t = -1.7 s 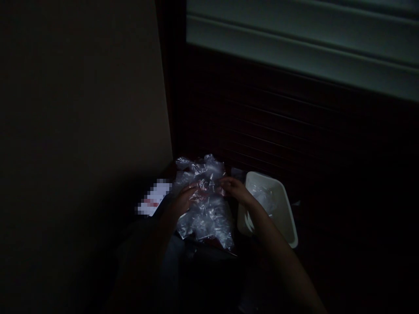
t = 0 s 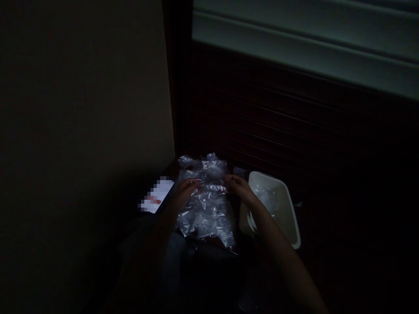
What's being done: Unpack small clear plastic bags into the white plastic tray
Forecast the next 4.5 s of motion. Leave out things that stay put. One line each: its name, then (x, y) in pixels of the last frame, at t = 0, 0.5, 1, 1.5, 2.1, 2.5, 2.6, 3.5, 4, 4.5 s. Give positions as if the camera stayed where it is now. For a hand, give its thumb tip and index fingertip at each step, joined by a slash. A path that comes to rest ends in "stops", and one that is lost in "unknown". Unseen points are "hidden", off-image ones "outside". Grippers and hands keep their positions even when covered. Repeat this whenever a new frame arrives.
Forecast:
right hand: (225, 179)/(224, 178) (224, 182)/(223, 180) (227, 181)/(225, 179) (227, 183)/(225, 182) (225, 186)/(223, 175) (227, 182)/(226, 177) (227, 182)/(227, 176) (221, 190)/(220, 175) (222, 186)/(219, 184) (223, 184)/(225, 186)

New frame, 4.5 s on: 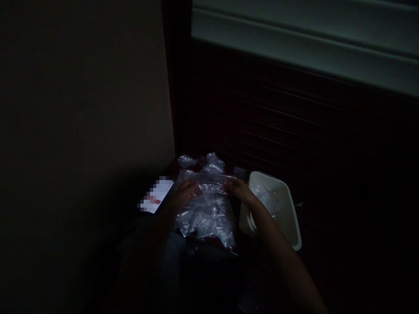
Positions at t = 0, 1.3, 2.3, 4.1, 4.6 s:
small clear plastic bag: (211, 185) (212, 189) (211, 190) (211, 199) (212, 191)
left hand: (198, 184)/(199, 183) (197, 186)/(197, 182) (198, 184)/(198, 181) (204, 190)/(207, 190) (209, 193)/(208, 190)
right hand: (223, 184)/(225, 186) (226, 182)/(225, 179) (231, 175)/(226, 180) (221, 187)/(220, 186) (221, 182)/(220, 176)

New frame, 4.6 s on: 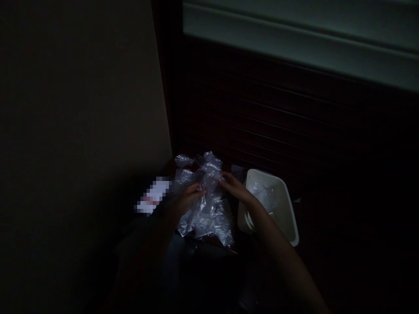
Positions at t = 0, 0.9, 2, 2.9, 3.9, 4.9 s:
small clear plastic bag: (209, 189) (212, 187) (210, 194) (213, 194) (215, 193) (220, 179)
right hand: (218, 180)/(217, 175) (216, 189)/(218, 189) (216, 189)/(215, 190) (216, 188)/(216, 189) (216, 186)/(217, 188) (229, 172)/(228, 174)

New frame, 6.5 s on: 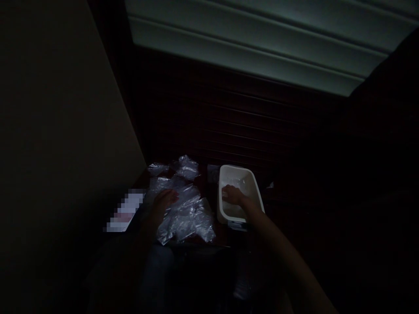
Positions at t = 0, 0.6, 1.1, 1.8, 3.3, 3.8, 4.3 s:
crinkled clear plastic bag: (186, 195) (186, 195) (186, 195) (183, 194) (198, 177) (185, 185) (186, 185)
left hand: (174, 192)/(174, 193) (173, 191)/(173, 192) (175, 191)/(174, 192) (173, 189)/(172, 190) (177, 190)/(177, 190) (187, 198)/(184, 189) (181, 190)/(179, 186)

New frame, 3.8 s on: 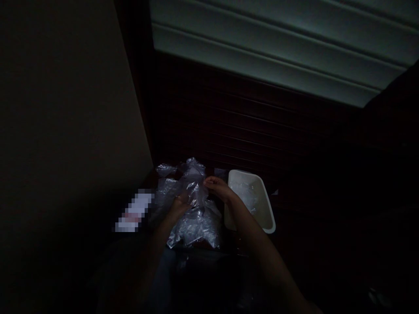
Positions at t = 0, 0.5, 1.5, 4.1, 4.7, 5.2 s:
left hand: (195, 201)/(193, 192) (190, 192)/(187, 188) (195, 196)/(194, 197) (184, 194)/(187, 194) (198, 198)/(195, 186) (186, 185)/(190, 188)
right hand: (204, 183)/(205, 184) (209, 177)/(209, 179) (211, 174)/(211, 176) (214, 171)/(213, 176) (206, 175)/(207, 180) (203, 179)/(204, 178)

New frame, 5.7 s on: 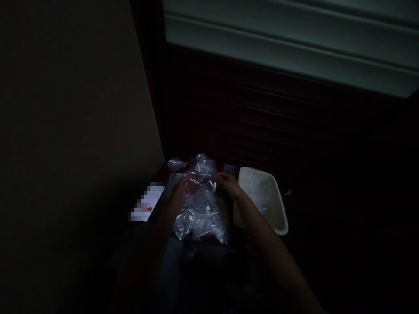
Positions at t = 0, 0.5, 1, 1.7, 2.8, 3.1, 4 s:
left hand: (185, 175)/(194, 177) (187, 177)/(194, 176) (189, 179)/(190, 176) (187, 179)/(187, 177) (185, 176)/(187, 177) (191, 183)/(187, 175) (191, 183)/(189, 183)

